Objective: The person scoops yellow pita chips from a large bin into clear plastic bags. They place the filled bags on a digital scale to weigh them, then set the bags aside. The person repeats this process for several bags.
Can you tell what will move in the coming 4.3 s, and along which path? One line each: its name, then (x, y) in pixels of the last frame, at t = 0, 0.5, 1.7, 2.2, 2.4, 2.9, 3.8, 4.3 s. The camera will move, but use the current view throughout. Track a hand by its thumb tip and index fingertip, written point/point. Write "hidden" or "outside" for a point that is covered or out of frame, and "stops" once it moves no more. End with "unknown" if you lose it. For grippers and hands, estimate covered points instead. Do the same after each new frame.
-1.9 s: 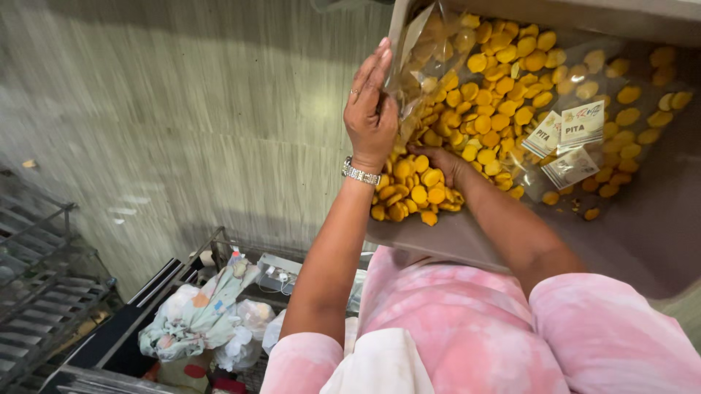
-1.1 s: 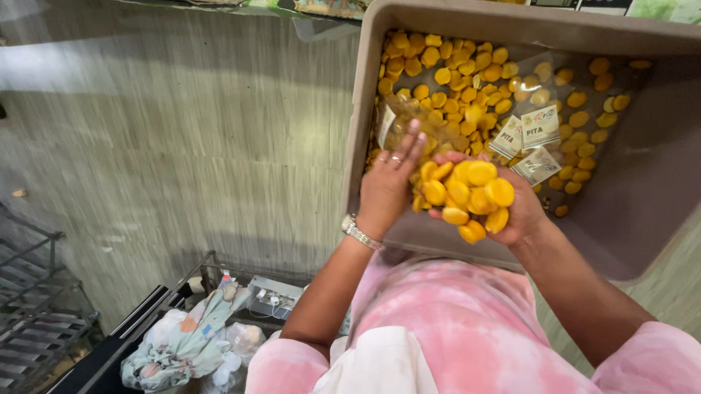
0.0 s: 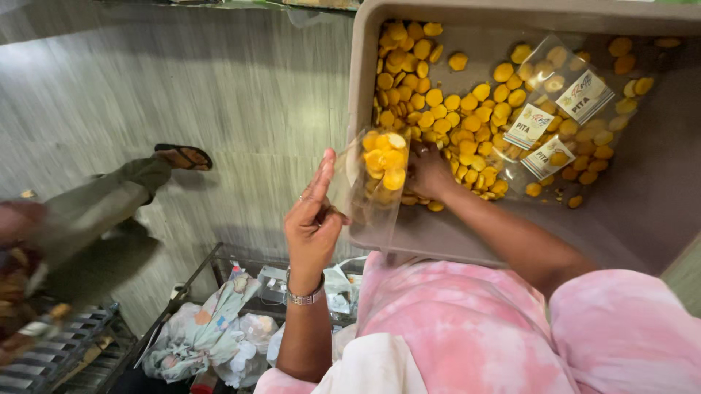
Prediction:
clear plastic bag with PITA label: (378, 175) (437, 193) (478, 152) (495, 166) (506, 176) (496, 209) (430, 99) (384, 164)
left hand: (335, 215)/(329, 163) (356, 229)/(347, 173) (423, 199)/(438, 153) (436, 217)/(450, 171) (439, 222)/(457, 176) (417, 259)/(441, 205) (386, 192)/(398, 125) (385, 183)/(395, 144)
right hand: (402, 181)/(399, 153) (397, 161)/(381, 180) (496, 63)/(487, 54) (463, 107)/(450, 76) (469, 60)/(487, 23) (411, 160)/(414, 143) (510, 117)/(474, 122) (430, 174)/(413, 155)

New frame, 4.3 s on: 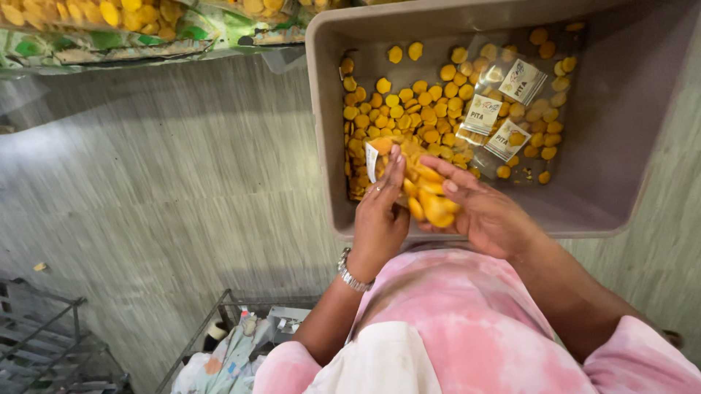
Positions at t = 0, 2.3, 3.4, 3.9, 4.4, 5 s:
large gray-brown plastic bin: (482, 118) (482, 118) (434, 268) (437, 298) (490, 298) outside
left hand: (394, 207)/(400, 155) (307, 59)/outside (215, 245)/(188, 246) (204, 267)/(177, 267) (233, 265)/(201, 264) (223, 333)/(178, 332)
right hand: (451, 184)/(423, 166) (432, 139)/(425, 128) (381, 286)/(371, 269) outside (505, 331)/(479, 301) unknown

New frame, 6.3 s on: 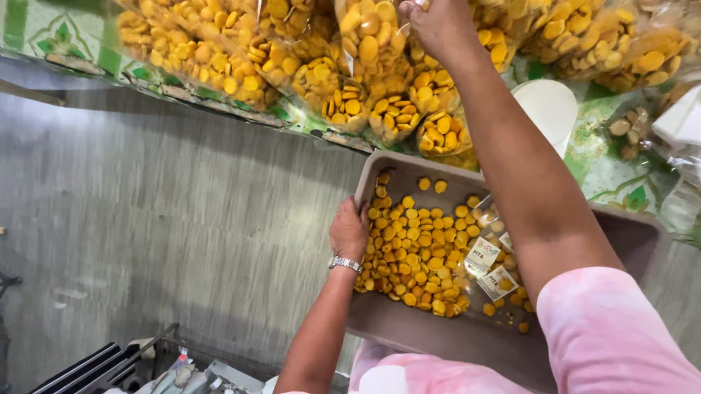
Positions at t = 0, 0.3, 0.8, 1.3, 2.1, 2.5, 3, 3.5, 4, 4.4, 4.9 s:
clear plastic bag with PITA label: (370, 38) (395, 50) hidden hidden hidden hidden hidden hidden hidden hidden hidden
clear plastic bag with PITA label: (498, 224) (498, 224) (470, 173) (417, 200) (404, 201) (406, 191) (418, 197) (425, 183) (427, 186) (430, 185) (452, 182)
large gray-brown plastic bin: (487, 274) (480, 222) (440, 187) (468, 173) stops
left hand: (366, 203)/(352, 200) (380, 175)/(370, 170) (342, 148)/(327, 129) (393, 179)/(381, 163) (385, 165)/(390, 180) (399, 168)/(400, 181) (415, 180)/(418, 184) (418, 187)/(412, 185) (407, 190)/(412, 182) (412, 191)/(424, 172) (461, 229)/(476, 220)
right hand: (412, 2)/outside (451, 51)/(461, 43) (466, 191)/(487, 176) (438, 210)/(437, 204) (396, 178)/(402, 185) (410, 166)/(414, 177) (423, 170)/(425, 178) (422, 176)/(431, 170) (440, 192)/(441, 187) (450, 196)/(444, 188) (436, 171)/(436, 157)

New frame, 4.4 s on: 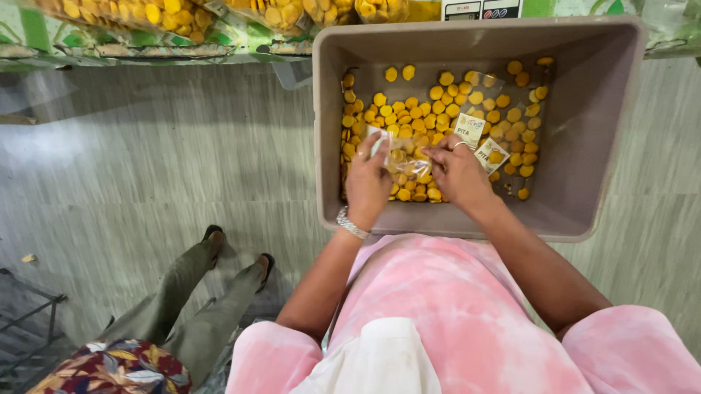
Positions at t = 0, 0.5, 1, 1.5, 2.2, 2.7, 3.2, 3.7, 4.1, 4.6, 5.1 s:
clear plastic bag with PITA label: (403, 156) (433, 144) (424, 189) (429, 187) (438, 202) (420, 175) (401, 132) (336, 123) (399, 160) (402, 162) (421, 165)
left hand: (381, 171)/(388, 141) (458, 206)/(478, 190) (384, 148)/(403, 149) (387, 145)/(394, 144) (403, 151)/(412, 149) (378, 168)/(381, 141) (396, 155)/(383, 133) (303, 162)/(306, 131) (362, 193)/(367, 163) (373, 192)/(379, 163) (387, 193)/(391, 167)
right hand: (434, 165)/(422, 156) (407, 133)/(403, 112) (400, 200)/(389, 189) (402, 198)/(393, 187) (421, 196)/(413, 178) (442, 184)/(425, 187) (424, 134)/(406, 120) (415, 124)/(418, 109) (393, 211)/(391, 192) (393, 215)/(384, 217) (407, 218)/(393, 229)

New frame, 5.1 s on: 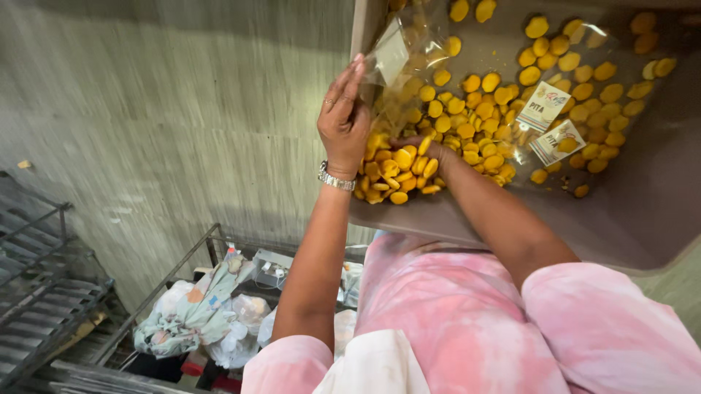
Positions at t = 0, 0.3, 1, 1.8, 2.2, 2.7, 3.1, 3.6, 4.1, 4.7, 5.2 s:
clear plastic bag with PITA label: (403, 66) (402, 97) (389, 115) (335, 220) (364, 204) (371, 204) (385, 193) (425, 134) (412, 137) (404, 150) (424, 125)
handful of yellow pita chips: (401, 173) (444, 176) (444, 159) hidden hidden hidden hidden hidden hidden hidden hidden
left hand: (354, 103)/(359, 64) (375, 134)/(387, 90) (393, 158)/(407, 115) (284, 270)/(281, 227) (309, 248)/(307, 204) (306, 257)/(298, 208) (328, 243)/(327, 195) (398, 170)/(409, 122) (391, 174)/(400, 129) (365, 174)/(369, 143) (390, 158)/(392, 118)
right hand: (387, 139)/(370, 151) (450, 146)/(418, 155) (469, 126)/(433, 122) (356, 67)/(364, 47) (379, 155)/(381, 149) (381, 156)/(373, 165) (390, 154)/(375, 162) (508, 128)/(481, 138) (485, 141)/(463, 136) (426, 133)/(419, 136) (445, 129)/(423, 146)

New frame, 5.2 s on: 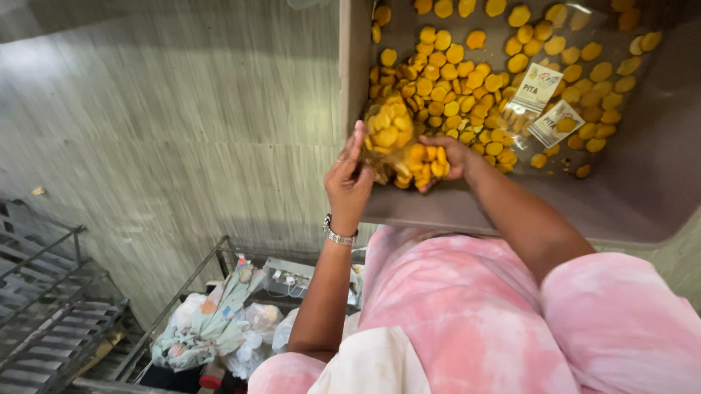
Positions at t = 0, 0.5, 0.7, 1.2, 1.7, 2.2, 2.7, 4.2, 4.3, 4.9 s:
clear plastic bag with PITA label: (389, 134) (395, 108) (392, 113) (383, 121) (383, 111) outside outside outside stops
large gray-brown plastic bin: (517, 101) (517, 101) (517, 101) (517, 101) (517, 101) (517, 101) (517, 101) (441, 176) (438, 176) (430, 180)
handful of yellow pita chips: hidden hidden hidden hidden hidden hidden hidden (419, 138) (495, 59) outside
left hand: (362, 166)/(358, 130) (391, 143)/(390, 102) (381, 141)/(376, 100) (366, 139)/(368, 98) (373, 121)/(373, 81) outside unknown
right hand: (419, 133)/(402, 150) (443, 111)/(409, 112) (445, 117)/(426, 106) (424, 126)/(413, 93) (417, 117)/(409, 76) outside outside (427, 120)/(408, 133) (503, 46)/(482, 51) outside

